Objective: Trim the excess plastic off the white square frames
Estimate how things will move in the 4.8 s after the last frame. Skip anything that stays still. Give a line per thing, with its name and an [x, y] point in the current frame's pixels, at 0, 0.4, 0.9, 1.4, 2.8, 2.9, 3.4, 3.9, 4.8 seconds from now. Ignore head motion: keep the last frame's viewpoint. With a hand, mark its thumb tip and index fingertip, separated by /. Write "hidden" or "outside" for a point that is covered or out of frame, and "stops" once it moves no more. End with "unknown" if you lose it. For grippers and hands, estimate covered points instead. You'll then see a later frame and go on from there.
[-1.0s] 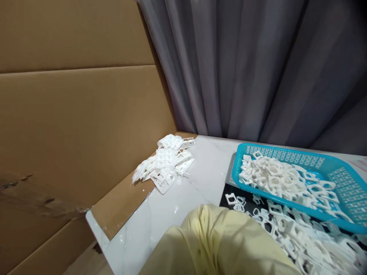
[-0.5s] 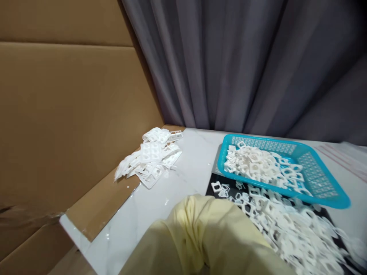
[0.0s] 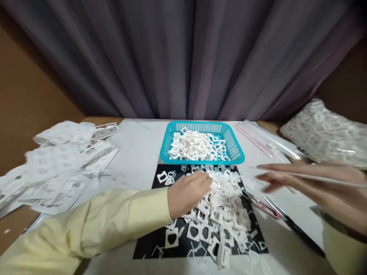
long white craft knife: hidden [282, 192] [261, 179] [271, 192] [269, 217] [269, 218] [262, 220] [260, 223] [236, 227]
left hand: [214, 194]/[217, 190] [204, 180]/[206, 173] [214, 184]/[222, 176] [226, 181]/[218, 178] [225, 169]/[219, 184] [225, 169]/[218, 183] [224, 168]/[219, 183] [224, 168]/[220, 183] [220, 172]/[219, 183]

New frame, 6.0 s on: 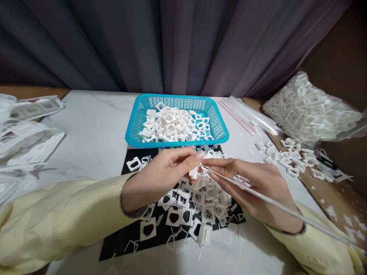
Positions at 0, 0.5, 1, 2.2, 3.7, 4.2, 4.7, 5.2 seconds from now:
long white craft knife: [272, 202] [245, 215] [265, 210] [251, 199] [264, 205] [268, 170] [264, 169] [257, 211]
white square plastic frame: [194, 171] [196, 172] [195, 169] [195, 169] [201, 163] [205, 171] stops
left hand: [205, 154]/[200, 177] [206, 157]/[201, 175] [206, 155]/[199, 173] [205, 153]/[204, 173] [205, 162]/[206, 169] [209, 166]/[210, 171] [209, 166]/[211, 172] [209, 169]/[210, 174]
right hand: [217, 179]/[220, 185] [218, 182]/[212, 186] [219, 181]/[220, 188] [218, 168]/[214, 173] [218, 177]/[217, 183] [216, 168]/[226, 177] [214, 167]/[222, 175] [216, 176]/[212, 180]

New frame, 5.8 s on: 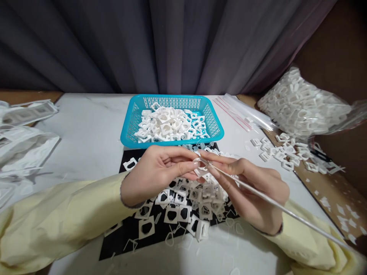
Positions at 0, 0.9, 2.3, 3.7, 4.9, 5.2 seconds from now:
long white craft knife: [270, 200] [244, 217] [245, 215] [270, 208] [243, 220] [263, 218]
white square plastic frame: [200, 168] [198, 171] [196, 171] [199, 179] stops
left hand: [203, 165]/[204, 164] [200, 167]/[209, 162] [200, 167]/[208, 162] [201, 172]/[205, 178] [203, 176]/[207, 172] [204, 176]/[210, 174]
right hand: [218, 177]/[216, 181] [212, 179]/[204, 179] [210, 177]/[207, 185] [215, 182]/[218, 191] [211, 181]/[209, 188] [214, 181]/[216, 187]

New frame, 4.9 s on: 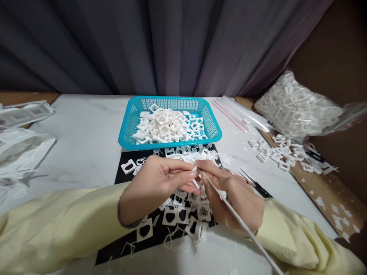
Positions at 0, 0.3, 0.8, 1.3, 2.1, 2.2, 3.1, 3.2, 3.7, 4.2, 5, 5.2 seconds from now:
long white craft knife: [240, 220] [258, 218] [267, 209] [264, 209] [258, 218] [267, 220] [264, 220] [261, 219] [239, 218] [310, 161] [271, 158] [267, 168]
left hand: [200, 177]/[205, 173] [202, 177]/[207, 175] [200, 173]/[204, 178] [201, 173]/[204, 178] [202, 177]/[206, 178] [201, 177]/[206, 178] [201, 175]/[204, 177] [201, 175]/[204, 177] [200, 173]/[204, 174] [169, 128]/[173, 110] [170, 167]/[167, 164] [171, 169]/[167, 167]
right hand: [208, 182]/[207, 189] [212, 182]/[213, 188] [210, 183]/[213, 189] [209, 183]/[214, 190] [212, 184]/[216, 198] [213, 187]/[217, 196] [215, 187]/[210, 194] [215, 187]/[210, 194] [204, 180]/[195, 182] [261, 149]/[264, 131] [222, 162]/[229, 169] [221, 165]/[240, 178]

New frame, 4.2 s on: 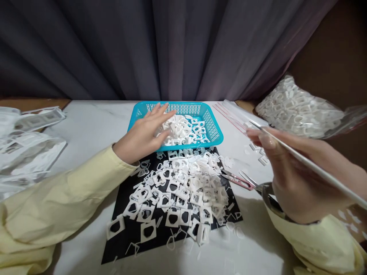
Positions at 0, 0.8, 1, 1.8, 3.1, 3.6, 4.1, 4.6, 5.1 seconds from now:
long white craft knife: [307, 163] [270, 160] [266, 170] [270, 182] [274, 170] [277, 168] [257, 203] [226, 217] [262, 205]
white square plastic frame: hidden hidden hidden [190, 170] [188, 162] [189, 167] [191, 173] [191, 172] [192, 170]
left hand: [173, 131]/[177, 115] [174, 169]/[170, 166] [174, 171]/[171, 169] [193, 164]/[190, 166] [191, 154]/[190, 170] [192, 161]/[195, 174] [195, 165]/[198, 175] [197, 161]/[198, 171] [197, 159]/[198, 170]
right hand: [261, 151]/[263, 135] [223, 164]/[231, 171] [222, 167]/[241, 179] [219, 179]/[234, 190] [220, 161]/[215, 157] [223, 159]/[224, 163] [212, 181]/[211, 186] [208, 184]/[201, 185] [217, 177]/[211, 179]

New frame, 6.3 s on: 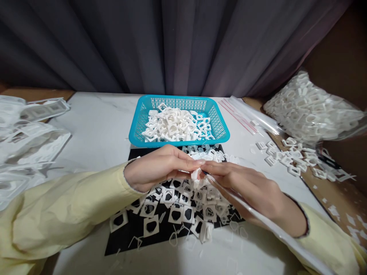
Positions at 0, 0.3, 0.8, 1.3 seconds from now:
long white craft knife: [264, 220] [244, 224] [235, 201] [267, 194]
white square plastic frame: [197, 176] [197, 175] [199, 174] [199, 168]
left hand: [207, 163]/[206, 180] [206, 163]/[205, 175] [207, 161]/[210, 173] [206, 157]/[204, 171]
right hand: [222, 187]/[209, 188] [222, 186]/[208, 188] [216, 172]/[211, 176] [219, 175]/[220, 184]

